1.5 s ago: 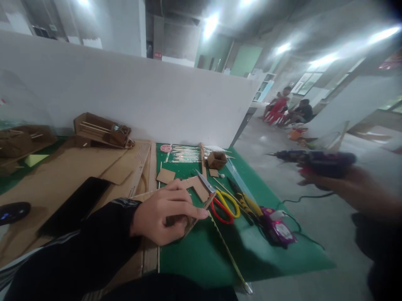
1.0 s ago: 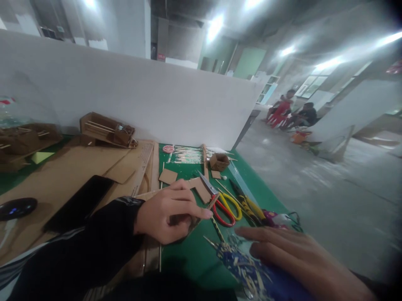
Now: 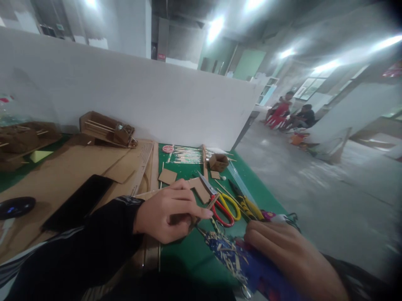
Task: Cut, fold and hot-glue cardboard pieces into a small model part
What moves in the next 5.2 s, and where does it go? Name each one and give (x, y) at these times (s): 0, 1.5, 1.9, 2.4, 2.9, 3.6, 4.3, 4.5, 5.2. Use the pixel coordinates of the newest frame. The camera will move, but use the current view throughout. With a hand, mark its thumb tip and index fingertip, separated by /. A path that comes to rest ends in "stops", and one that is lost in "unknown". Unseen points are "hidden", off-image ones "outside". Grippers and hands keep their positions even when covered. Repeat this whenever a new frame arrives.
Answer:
blue hot glue gun: (251, 266) (258, 268) (258, 268) (260, 268) (258, 268) (243, 281) (236, 283) (237, 283) (235, 281)
folded cardboard box assembly: (189, 220) (189, 221) (189, 220) (189, 220) (189, 221) (190, 222) (196, 226) (196, 226) (192, 227)
right hand: (248, 249)/(249, 255) (260, 248)/(258, 254) (262, 247)/(260, 255) (264, 252)/(263, 258) (260, 251)/(261, 259) (243, 277)/(227, 253) (230, 275)/(218, 259) (231, 274)/(220, 259) (225, 268)/(217, 255)

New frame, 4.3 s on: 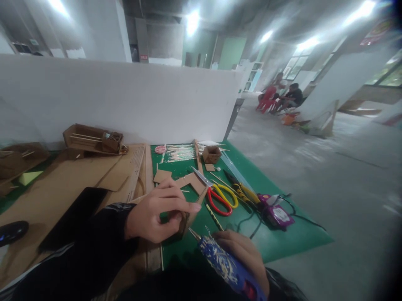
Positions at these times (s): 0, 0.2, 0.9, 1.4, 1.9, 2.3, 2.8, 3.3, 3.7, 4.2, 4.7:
right hand: (223, 262)/(213, 249) (224, 261)/(215, 249) (218, 256)/(211, 246) (218, 251)/(214, 249) (220, 247)/(218, 253) (217, 249)/(218, 255) (214, 250)/(218, 257) (216, 255)/(221, 259) (216, 260)/(223, 262) stops

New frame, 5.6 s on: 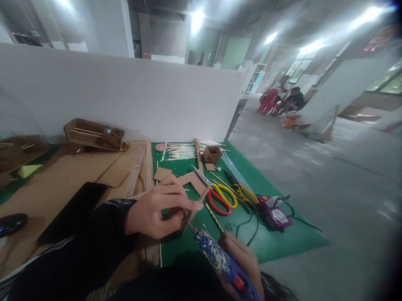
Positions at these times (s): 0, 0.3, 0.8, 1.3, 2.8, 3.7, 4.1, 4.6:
blue hot glue gun: (225, 264) (224, 264) (223, 265) (221, 264) (247, 205) (217, 197) (217, 194) (235, 195)
folded cardboard box assembly: (183, 219) (183, 219) (183, 219) (183, 219) (187, 217) (187, 217) (188, 213) (192, 204)
left hand: (180, 210)/(202, 210) (180, 210)/(202, 210) (179, 209)/(202, 210) (179, 210)/(201, 209) (180, 209)/(202, 209) (180, 210)/(201, 210) (181, 203)/(202, 198) (180, 187)/(188, 171)
right hand: (215, 255)/(225, 263) (216, 258)/(226, 265) (216, 258)/(226, 266) (215, 261)/(224, 267) (228, 194)/(218, 192) (201, 201)/(198, 196) (202, 196)/(198, 187) (213, 189)/(216, 185)

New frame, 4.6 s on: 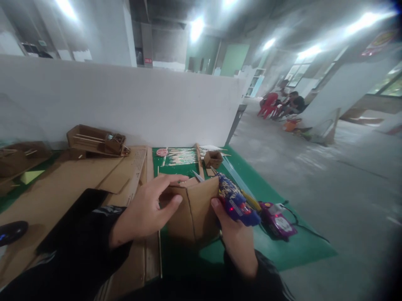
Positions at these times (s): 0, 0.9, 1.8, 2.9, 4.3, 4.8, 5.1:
blue hot glue gun: (236, 203) (228, 198) (227, 196) (217, 197) (205, 201) (203, 203) (202, 203)
folded cardboard box assembly: (192, 212) (191, 214) (192, 214) (195, 234) (199, 247) stops
left hand: (180, 196)/(188, 179) (178, 192)/(180, 177) (178, 194)/(181, 179) (182, 215)/(196, 188) (180, 223)/(191, 212) (183, 221)/(192, 212) (184, 221)/(193, 209)
right hand: (214, 198)/(217, 192) (210, 194)/(213, 188) (210, 196)/(211, 191) (203, 200)/(202, 187) (195, 209)/(189, 200) stops

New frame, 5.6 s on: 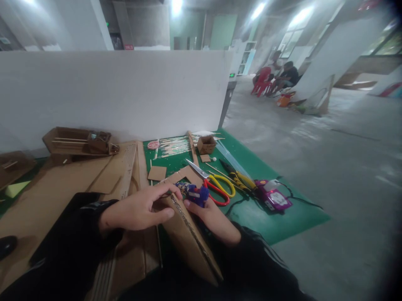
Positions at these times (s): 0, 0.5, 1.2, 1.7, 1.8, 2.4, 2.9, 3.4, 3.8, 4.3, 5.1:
blue hot glue gun: (194, 193) (197, 193) (198, 197) (196, 193) (196, 192) (214, 192) (220, 193) (215, 190) (210, 190) (209, 191) (217, 204)
folded cardboard box assembly: (190, 237) (191, 237) (188, 236) (186, 232) (186, 232) (184, 229) (163, 208) (163, 204) (163, 206) stops
left hand: (173, 212)/(181, 200) (174, 212)/(181, 200) (169, 218)/(185, 203) (170, 223)/(180, 205) (170, 223)/(180, 205) (163, 218)/(171, 201) (143, 209)/(139, 197) (144, 216)/(137, 207) (143, 224)/(138, 209) (126, 197)/(129, 187) (155, 199)/(157, 204)
right hand: (183, 199)/(179, 188) (185, 199)/(183, 189) (186, 202)/(183, 198) (186, 200)/(187, 202) (186, 200)/(187, 202) (204, 197)/(205, 202) (206, 198)/(208, 199) (200, 192)/(201, 190) (195, 198)/(198, 196) (194, 198)/(198, 196) (200, 217)/(206, 203)

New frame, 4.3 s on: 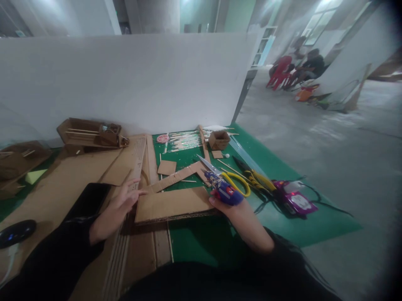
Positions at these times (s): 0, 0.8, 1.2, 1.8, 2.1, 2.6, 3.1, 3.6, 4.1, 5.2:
blue hot glue gun: (225, 190) (234, 204) (219, 202) stops
left hand: (138, 191)/(140, 181) (167, 195)/(168, 200) (167, 197)/(167, 199) (167, 194)/(169, 195) (167, 195)/(169, 194) (167, 196)/(167, 194) (169, 200)/(174, 188) stops
right hand: (209, 197)/(211, 194) (215, 217)/(221, 202) (207, 210)/(213, 203) (207, 206)/(212, 199) stops

